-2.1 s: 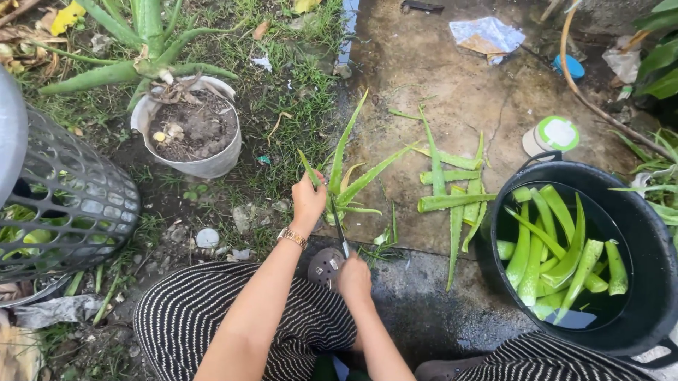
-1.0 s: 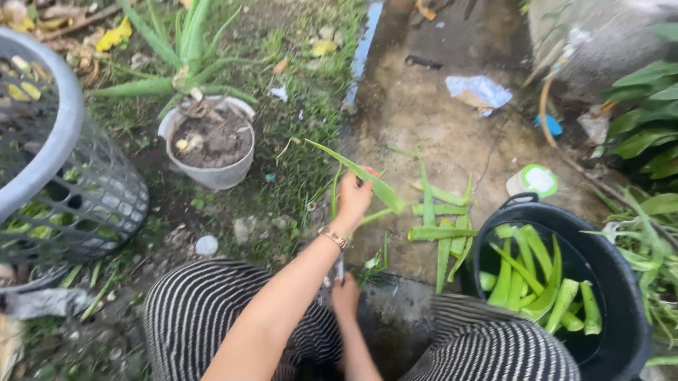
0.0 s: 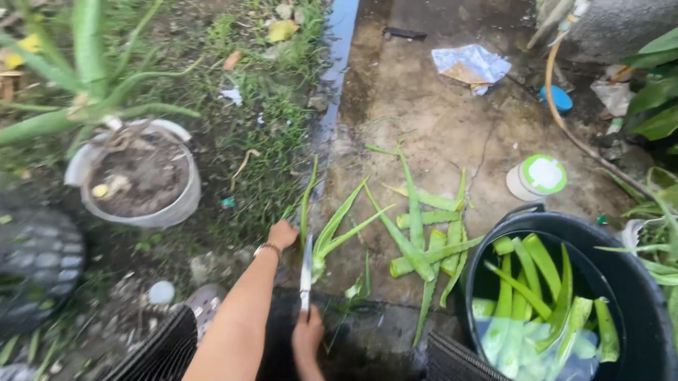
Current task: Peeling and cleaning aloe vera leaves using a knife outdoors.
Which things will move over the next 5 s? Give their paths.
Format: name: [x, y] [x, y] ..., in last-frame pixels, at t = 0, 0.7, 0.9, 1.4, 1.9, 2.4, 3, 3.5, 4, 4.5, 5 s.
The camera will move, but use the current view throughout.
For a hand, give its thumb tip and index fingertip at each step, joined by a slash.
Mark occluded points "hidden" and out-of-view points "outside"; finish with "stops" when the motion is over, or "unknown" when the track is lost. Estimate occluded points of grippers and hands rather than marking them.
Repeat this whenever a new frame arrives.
kitchen knife with black handle: [306, 279] [322, 289] [327, 289] [327, 305] [321, 314] [324, 296] [324, 279] [387, 295] [400, 301] [373, 276] [335, 282]
aloe vera stalk with small leaves: [319, 259] [319, 259] [316, 271] [323, 264] [324, 256] [327, 257] [330, 256] [336, 232] [336, 232] [332, 236] [328, 250]
aloe vera leaf: [306, 204] [307, 207] [309, 202] [301, 218] [301, 217] [299, 222] [292, 234] [339, 226] [395, 206] stops
aloe vera leaf: [339, 216] [339, 216] [340, 213] [345, 216] [351, 208] [352, 216] [367, 220] [367, 195] [367, 195] [365, 192] [322, 194]
left hand: [301, 227]/[290, 229] [313, 218]/[306, 214] [312, 218]/[307, 215] [309, 248]/[300, 224] [308, 245]/[304, 244] [309, 249]/[305, 250] [306, 262]/[304, 261] [359, 257]/[354, 244] [340, 214]/[346, 209] [345, 208]/[343, 206] [328, 231]/[326, 227]
right hand: [305, 307]/[307, 304] [317, 317]/[319, 316] [318, 316]/[317, 314] [322, 336]/[327, 330] [319, 349]/[327, 341] [323, 329]/[327, 327] [322, 304]/[325, 304] [368, 319]/[375, 314] [380, 322]/[387, 321] [357, 302]/[365, 296] [329, 313]/[335, 305]

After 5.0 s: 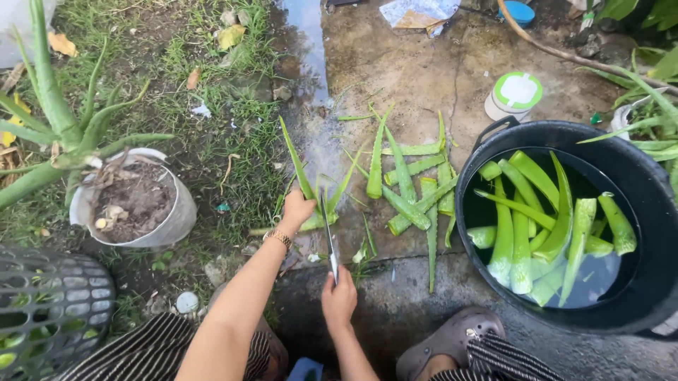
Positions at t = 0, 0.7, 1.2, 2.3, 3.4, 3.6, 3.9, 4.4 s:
kitchen knife with black handle: [331, 243] [332, 272] [336, 258] [340, 257] [419, 255] [419, 256] [419, 253] [391, 235]
aloe vera stalk with small leaves: [319, 218] [319, 221] [319, 225] [326, 243] [332, 243] [335, 251] [317, 219] [150, 173]
aloe vera leaf: [298, 167] [290, 182] [298, 190] [289, 205] [427, 172] stops
left hand: [315, 200]/[313, 197] [310, 205]/[303, 208] [316, 210]/[315, 208] [295, 207]/[296, 203] [323, 239]/[331, 231] [324, 242]/[328, 235] [323, 235]/[320, 208] [176, 178]/[153, 143]
right hand: [332, 272]/[337, 264] [338, 297]/[344, 287] [335, 286]/[342, 279] [340, 287]/[343, 280] [402, 284]/[406, 281] [403, 285]/[407, 280] [405, 281]/[410, 276] [377, 261]/[381, 257]

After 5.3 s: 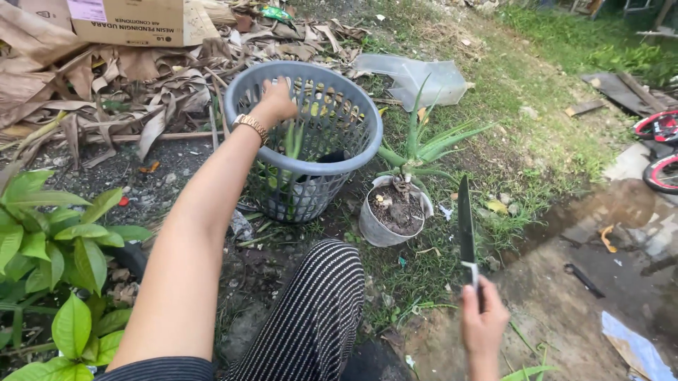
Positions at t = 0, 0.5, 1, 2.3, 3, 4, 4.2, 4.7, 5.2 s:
kitchen knife with black handle: [467, 241] [611, 365] outside [654, 333] [613, 306] [629, 310] [631, 309] [637, 305] [652, 295]
aloe vera leaf: [492, 376] [492, 376] [492, 376] [628, 285] [611, 271] [620, 303] [618, 309] [606, 315] [591, 322]
left hand: [302, 115]/[287, 81] [467, 253]/[488, 238] [472, 372]/[470, 370] [632, 324]/[639, 320] [619, 302]/[616, 274] [604, 316]/[613, 301] [597, 319]/[605, 303] [582, 314]/[596, 305] [568, 310]/[581, 304]
right hand: [469, 288]/[471, 279] outside outside outside [635, 354]/[651, 335] [657, 353]/[666, 333] [659, 354]/[668, 334] [664, 347]/[672, 328] [675, 338]/outside

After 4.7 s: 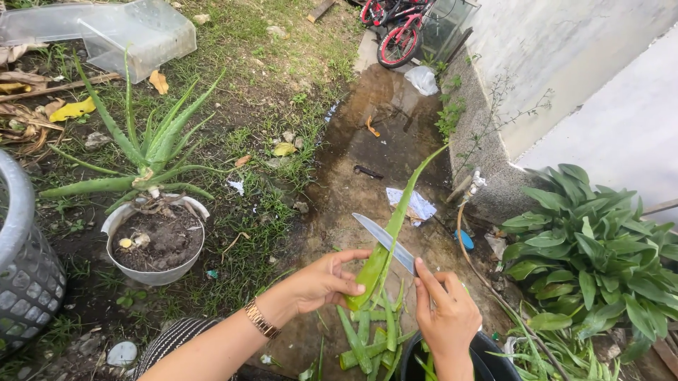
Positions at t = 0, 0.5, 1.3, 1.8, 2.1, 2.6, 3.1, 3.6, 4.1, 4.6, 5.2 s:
kitchen knife with black handle: [394, 250] [402, 228] [404, 234] [436, 240] [434, 239] [455, 238] [447, 261] [397, 261] [395, 272] [372, 292] [365, 294]
aloe vera leaf: [387, 241] [377, 252] [376, 257] [378, 277] [378, 278] [387, 286] [369, 263] [381, 248] [370, 255] [364, 216] [367, 213]
left hand: [361, 287]/[373, 256] [350, 292]/[363, 261] [345, 298]/[362, 266] [343, 311]/[363, 279] [343, 315]/[364, 280] [346, 325]/[370, 290] [348, 288]/[357, 264] [364, 270]/[372, 250] [359, 254]/[370, 244] [351, 240]/[360, 217] [351, 243]/[362, 217]
right hand: [419, 279]/[419, 261] [423, 259]/[425, 242] [427, 265]/[427, 246] [450, 268]/[454, 251] [450, 272]/[452, 256] [466, 274]/[472, 257] [455, 285]/[448, 275] [413, 294]/[410, 282] [407, 294]/[406, 275] [396, 312]/[396, 292] [396, 314]/[395, 294]

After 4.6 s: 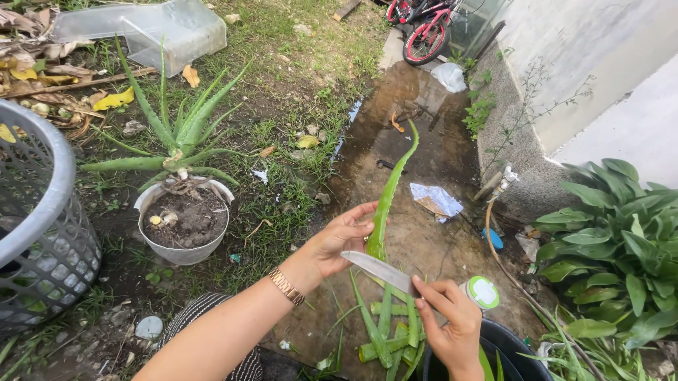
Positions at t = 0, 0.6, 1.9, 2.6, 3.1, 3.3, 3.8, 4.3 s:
kitchen knife with black handle: [392, 277] [385, 279] [390, 266] [413, 249] [425, 246] [436, 240] [430, 242] [447, 236]
aloe vera leaf: [385, 203] [387, 199] [397, 213] [403, 225] [403, 235] [405, 241] [405, 243] [407, 250]
left hand: [372, 226]/[381, 205] [371, 228]/[382, 205] [373, 242]/[388, 221] [376, 256]/[393, 232] [377, 262]/[395, 239] [380, 264]/[400, 244] [380, 265]/[400, 246] [381, 271]/[401, 251]
right hand: [417, 299]/[417, 277] [417, 300]/[416, 279] [421, 290]/[419, 270] [439, 278]/[441, 259] [448, 276]/[452, 257] [458, 273]/[462, 254] [450, 274]/[455, 256] [467, 271]/[471, 253]

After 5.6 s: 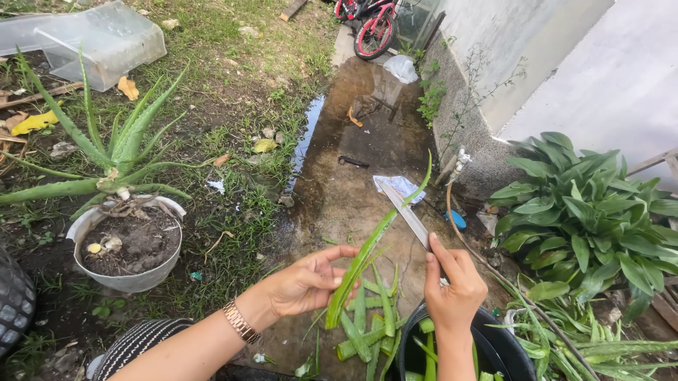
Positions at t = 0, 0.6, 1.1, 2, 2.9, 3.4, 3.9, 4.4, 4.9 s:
kitchen knife with black handle: [413, 222] [431, 218] [441, 230] [418, 231] outside outside outside outside outside
aloe vera leaf: [353, 334] [353, 334] [353, 334] [353, 334] [353, 334] [353, 334] [353, 334] [353, 334] [346, 318]
aloe vera leaf: [368, 249] [368, 255] [356, 255] [304, 232] outside outside outside hidden hidden
left hand: [340, 279]/[360, 254] [340, 283]/[360, 260] [324, 279]/[348, 253] [271, 252]/[297, 231] outside/[452, 379] outside outside [401, 307]/[404, 301] [356, 342]/[364, 336]
right hand: [431, 254]/[433, 235] [443, 249]/[447, 233] [445, 252]/[448, 235] [429, 255]/[426, 246] outside outside outside outside outside

